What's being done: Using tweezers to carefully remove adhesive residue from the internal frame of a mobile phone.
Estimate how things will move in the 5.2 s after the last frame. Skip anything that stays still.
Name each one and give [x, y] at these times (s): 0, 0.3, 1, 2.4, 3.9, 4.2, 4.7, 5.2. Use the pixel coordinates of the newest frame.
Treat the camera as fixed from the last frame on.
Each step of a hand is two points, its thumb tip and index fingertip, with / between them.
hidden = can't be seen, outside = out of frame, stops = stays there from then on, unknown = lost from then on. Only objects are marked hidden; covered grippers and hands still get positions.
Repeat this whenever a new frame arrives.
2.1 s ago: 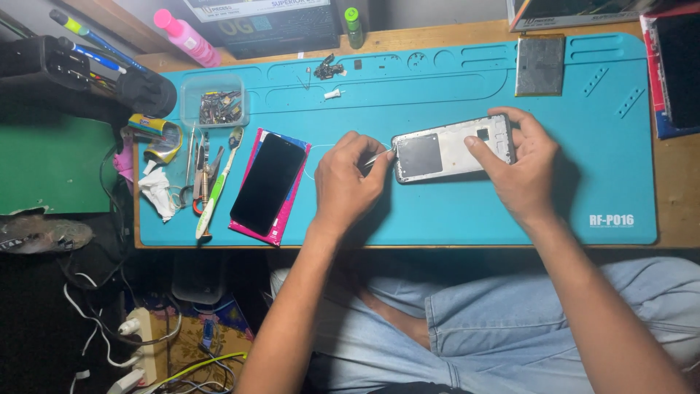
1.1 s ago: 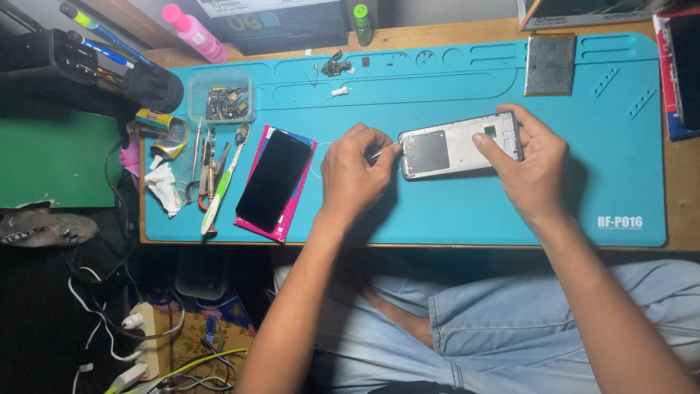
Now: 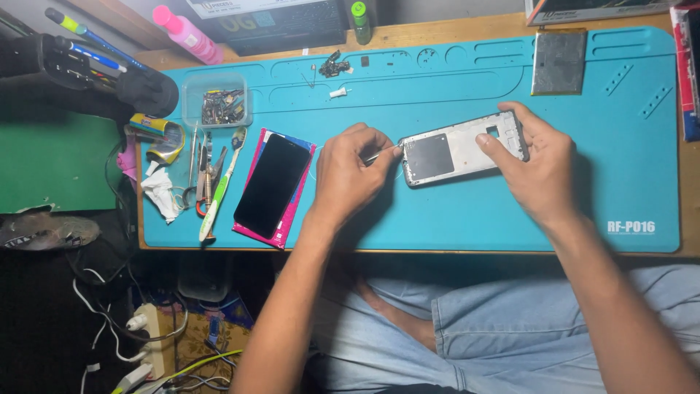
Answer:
right hand: [481, 138]/[494, 110] [480, 138]/[492, 114] [483, 138]/[501, 109] [483, 140]/[502, 116] stops

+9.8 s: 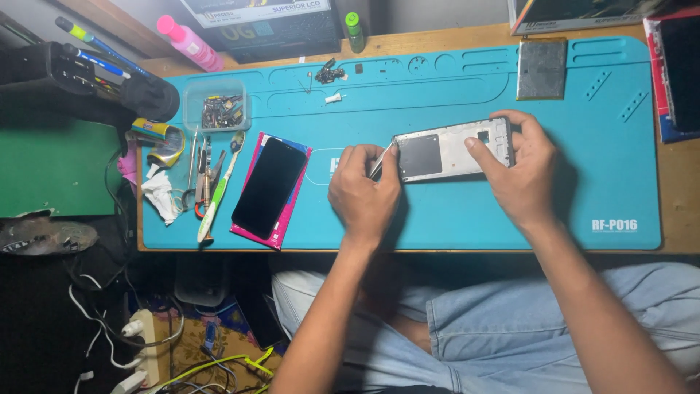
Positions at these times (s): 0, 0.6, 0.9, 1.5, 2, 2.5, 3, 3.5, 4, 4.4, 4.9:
curved metal tweezers: [380, 161] [376, 161] [370, 171] [380, 162] [385, 160] [379, 161] [368, 148] [371, 142] [369, 140] [371, 139] [375, 139]

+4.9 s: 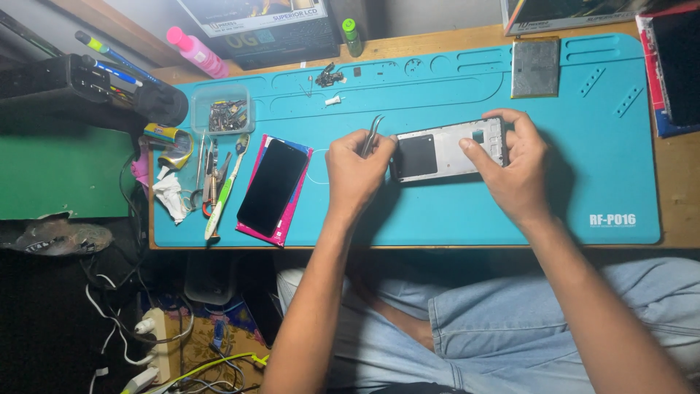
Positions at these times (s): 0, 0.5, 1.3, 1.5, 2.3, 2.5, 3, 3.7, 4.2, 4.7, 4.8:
curved metal tweezers: [371, 138] [370, 137] [368, 138] [370, 138] [370, 142] [372, 144] [388, 139] [393, 134] [378, 127] [351, 153] [352, 159]
left hand: [386, 143]/[388, 152] [387, 147]/[386, 154] [389, 149]/[386, 152] [389, 152]/[386, 153] [390, 155]/[390, 148] [381, 153]/[380, 135] [386, 144]/[387, 141] [387, 147]/[386, 141] [376, 139]/[373, 135] [373, 162]/[364, 150] [370, 160]/[366, 151]

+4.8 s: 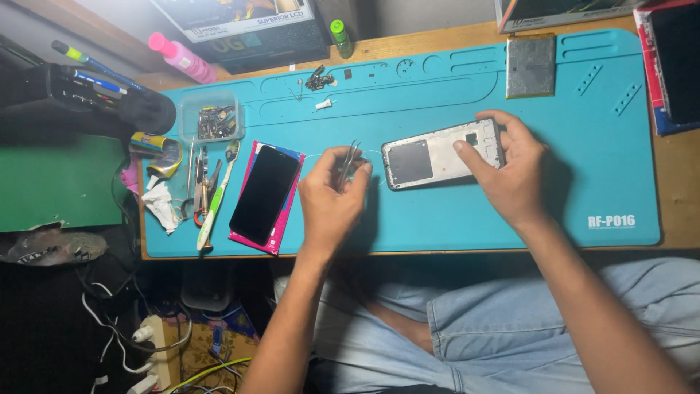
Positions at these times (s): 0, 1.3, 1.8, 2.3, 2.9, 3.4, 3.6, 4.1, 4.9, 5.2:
curved metal tweezers: [347, 166] [369, 172] [379, 165] [375, 153] [400, 148] [398, 144] [389, 142] [383, 142] [366, 145] [378, 140]
left hand: [364, 167]/[361, 158] [378, 166]/[374, 168] [380, 170]/[377, 173] [382, 163]/[378, 152] [376, 164]/[381, 160] [380, 164]/[379, 155] [381, 163]/[375, 154] [380, 158]/[376, 153] [381, 155]/[378, 160] [381, 154]/[380, 159]

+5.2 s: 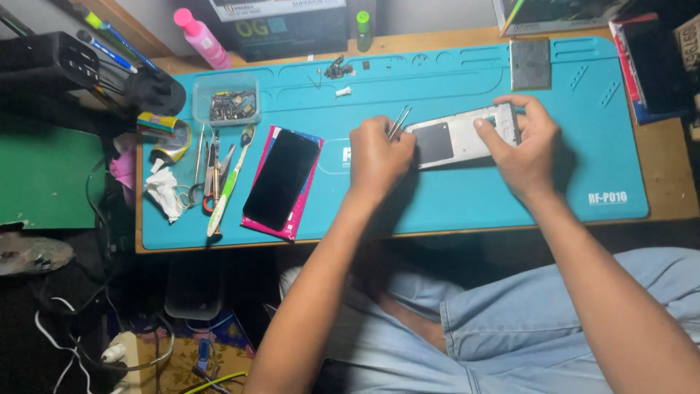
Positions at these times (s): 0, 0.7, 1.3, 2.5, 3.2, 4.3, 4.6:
left hand: [400, 137]/[398, 143] [393, 138]/[402, 138] [408, 126]/[406, 124] [400, 134]/[392, 132] [400, 133]/[408, 126] stops

